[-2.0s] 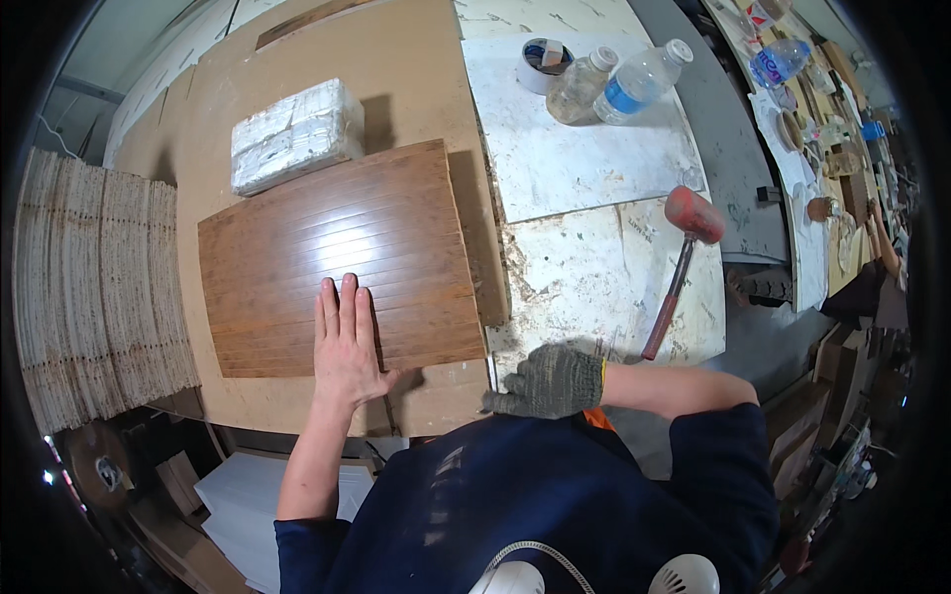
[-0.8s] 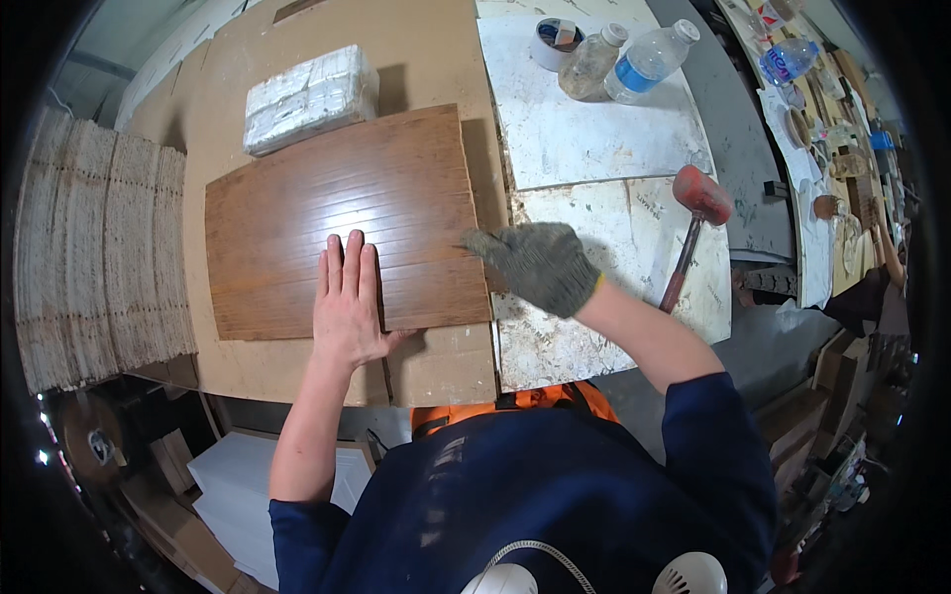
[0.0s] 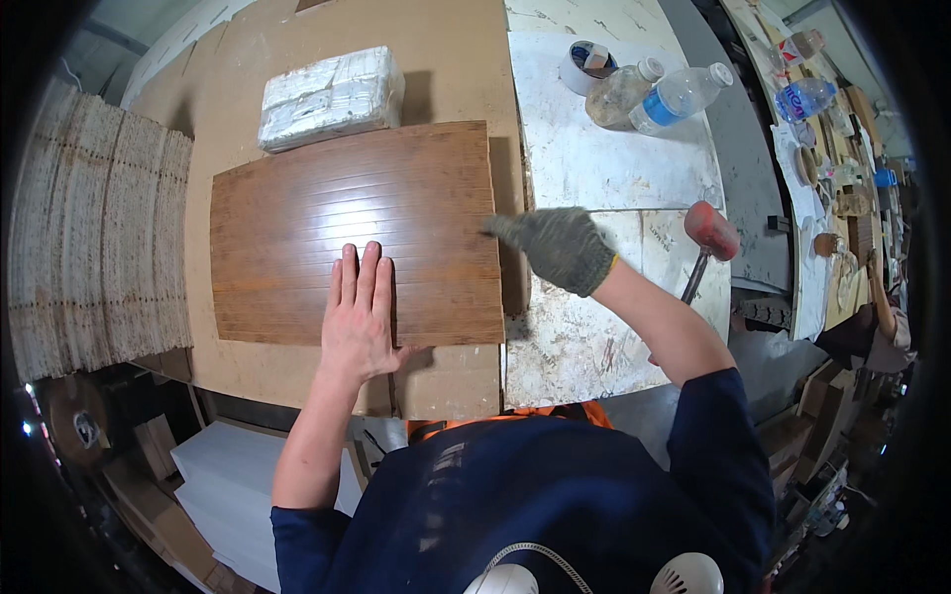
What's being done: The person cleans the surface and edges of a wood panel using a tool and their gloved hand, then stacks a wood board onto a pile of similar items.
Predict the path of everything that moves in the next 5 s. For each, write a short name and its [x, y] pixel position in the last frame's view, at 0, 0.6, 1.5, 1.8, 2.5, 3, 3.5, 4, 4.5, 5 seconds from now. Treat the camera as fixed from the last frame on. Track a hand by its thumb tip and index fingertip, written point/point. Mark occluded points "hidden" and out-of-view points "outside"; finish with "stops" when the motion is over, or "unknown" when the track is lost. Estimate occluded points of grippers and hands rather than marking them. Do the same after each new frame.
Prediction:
black metal scraper blade: [484, 232] [496, 372] [581, 293] [624, 182] [636, 170] [636, 170] [616, 162] [605, 177] [610, 158] [612, 161]
left hand: [412, 345]/[378, 257] [409, 342]/[377, 254] [404, 336]/[372, 251] [404, 333]/[374, 248] [404, 337]/[372, 253] [400, 335]/[370, 252] [395, 340]/[364, 248] [483, 310]/[451, 306] [494, 299]/[466, 301] [496, 303]/[471, 307]
right hand: [520, 257]/[485, 233] [521, 350]/[483, 339] [592, 302]/[578, 279] [609, 209]/[612, 179] [415, 176]/[458, 114] [589, 201]/[601, 179] [599, 185]/[605, 172] [601, 184]/[604, 176] [620, 176]/[618, 163] [621, 182]/[620, 172]

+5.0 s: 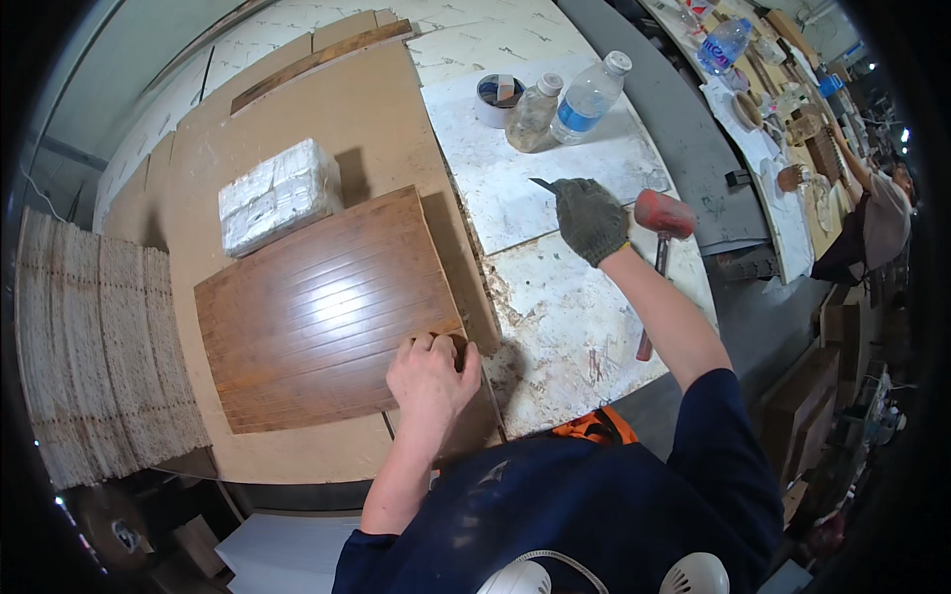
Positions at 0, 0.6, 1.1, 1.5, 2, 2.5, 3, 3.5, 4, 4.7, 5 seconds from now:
black metal scraper blade: [545, 184] [427, 201] [407, 142] [413, 155] [417, 183] [413, 147] [421, 149] [516, 180] stops
left hand: [470, 350]/[449, 359] [361, 213]/[358, 204] [362, 212]/[362, 213] [359, 213]/[360, 213] [363, 213]/[365, 213] [361, 216]/[363, 214] [364, 215]/[367, 213] [361, 213]/[364, 210] [361, 215]/[363, 209] [400, 190]/[396, 189] [400, 187]/[397, 187]
right hand: [563, 200]/[560, 191] [447, 220]/[440, 210] [435, 173]/[430, 167] [438, 177]/[436, 175] [428, 192]/[429, 188] [436, 171]/[437, 163] [441, 186]/[446, 182] [429, 200]/[426, 177] [451, 175]/[451, 161] [574, 321]/[575, 299] [581, 317]/[581, 299]

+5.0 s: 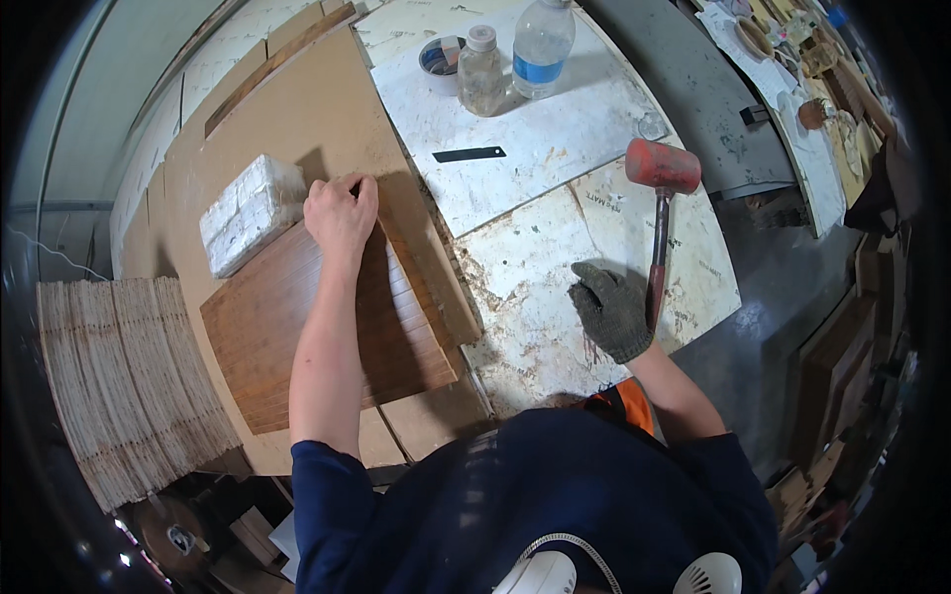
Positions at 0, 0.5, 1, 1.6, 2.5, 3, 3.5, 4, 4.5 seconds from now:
black metal scraper blade: [470, 153] [470, 153] [470, 153] [470, 153] [470, 153] [470, 153] [451, 156] [445, 137] [411, 302]
left hand: [362, 179]/[361, 179] [362, 175]/[359, 174] [363, 174]/[359, 179] [363, 175]/[360, 178] [351, 174]/[342, 169] [360, 177]/[357, 177] [355, 192]/[349, 184] [354, 191]/[348, 192] [353, 190]/[348, 198]
right hand: [575, 291]/[575, 270] [571, 283]/[570, 263] [572, 284]/[571, 266] [571, 283]/[570, 264] [571, 289]/[568, 271] [544, 257]/[540, 237] [483, 162]/[485, 153] [478, 144]/[483, 136] [468, 301]/[438, 293]

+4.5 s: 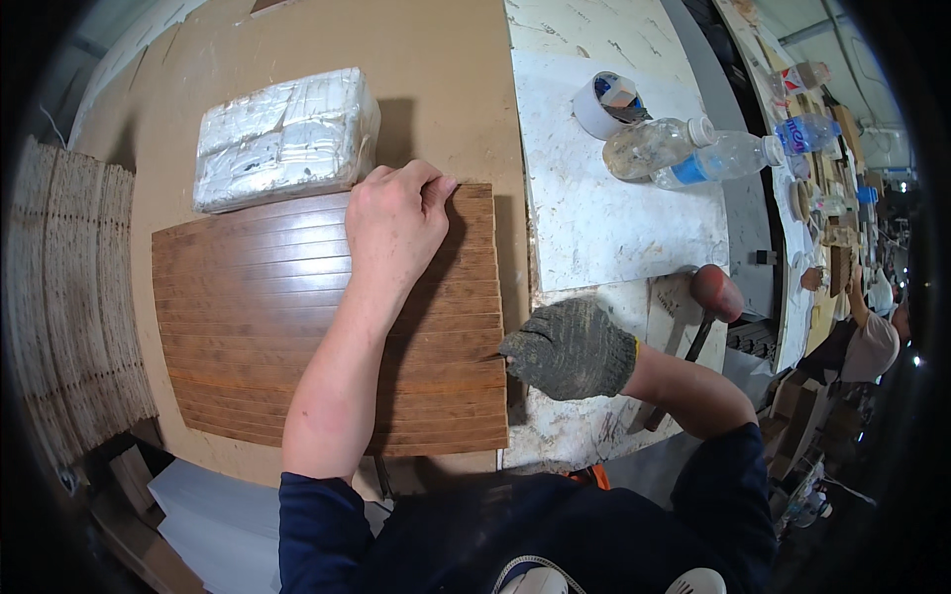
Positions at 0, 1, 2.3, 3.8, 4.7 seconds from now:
black metal scraper blade: [495, 356] [491, 237] [542, 181] stops
left hand: [447, 181]/[431, 184] [418, 186]/[411, 173] [463, 209]/[444, 182] [441, 201]/[425, 172] [448, 144]/[432, 166]
right hand: [535, 363]/[507, 346] [514, 203]/[512, 202] [549, 208]/[543, 185] [544, 201]/[543, 188] [546, 198]/[543, 185]

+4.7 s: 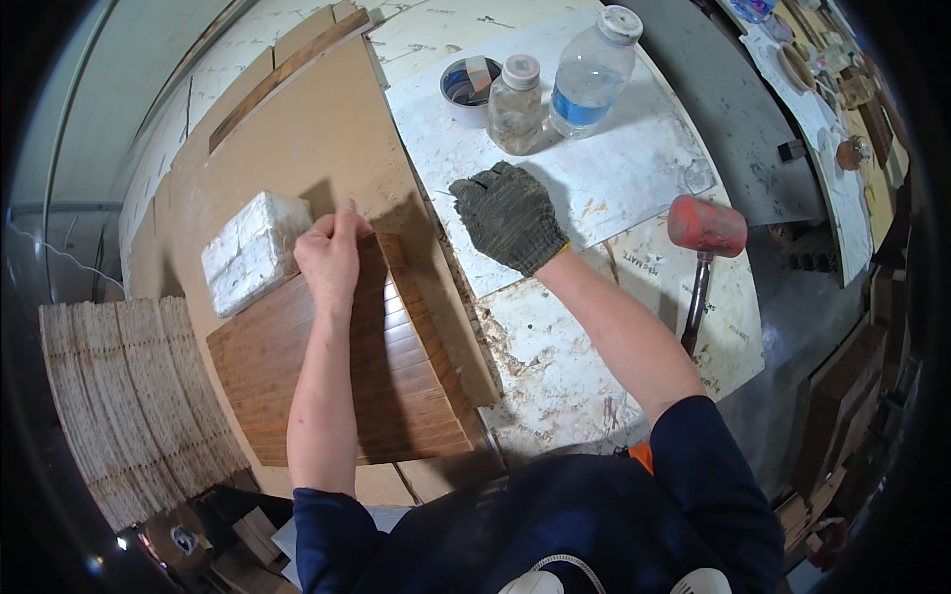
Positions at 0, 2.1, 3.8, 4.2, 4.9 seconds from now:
black metal scraper blade: [447, 193] [444, 221] [451, 232] stops
left hand: [354, 206]/[361, 224] [344, 372]/[324, 355] [309, 445]/[278, 419] [308, 444]/[279, 420] [308, 444]/[287, 421]
right hand: [466, 206]/[459, 195] [474, 201]/[482, 189] [553, 320]/[556, 317] [541, 330]/[553, 304] [549, 328]/[565, 298]

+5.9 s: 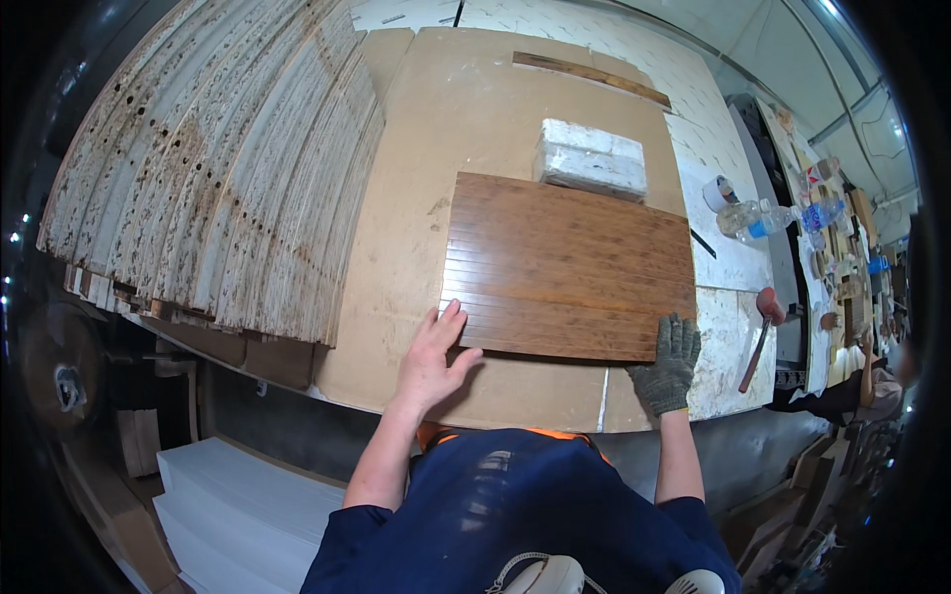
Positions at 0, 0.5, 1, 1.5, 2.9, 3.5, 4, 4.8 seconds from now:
black metal scraper blade: [703, 244] [703, 244] [697, 240] [696, 261] hidden [470, 242] [433, 321] [450, 237]
left hand: [472, 349]/[458, 310] [459, 270]/[427, 245] [447, 270]/[415, 250] [456, 271]/[425, 250] [556, 318]/[541, 314] [532, 348]/[516, 313] [544, 362]/[545, 336] [539, 356]/[542, 329]
right hand: [631, 368]/[668, 320] [693, 316]/[708, 299] [684, 265]/[692, 253] [693, 293]/[693, 286] [608, 310]/[604, 293] [506, 264]/[500, 250] [482, 326]/[470, 322] [493, 217]/[481, 212]

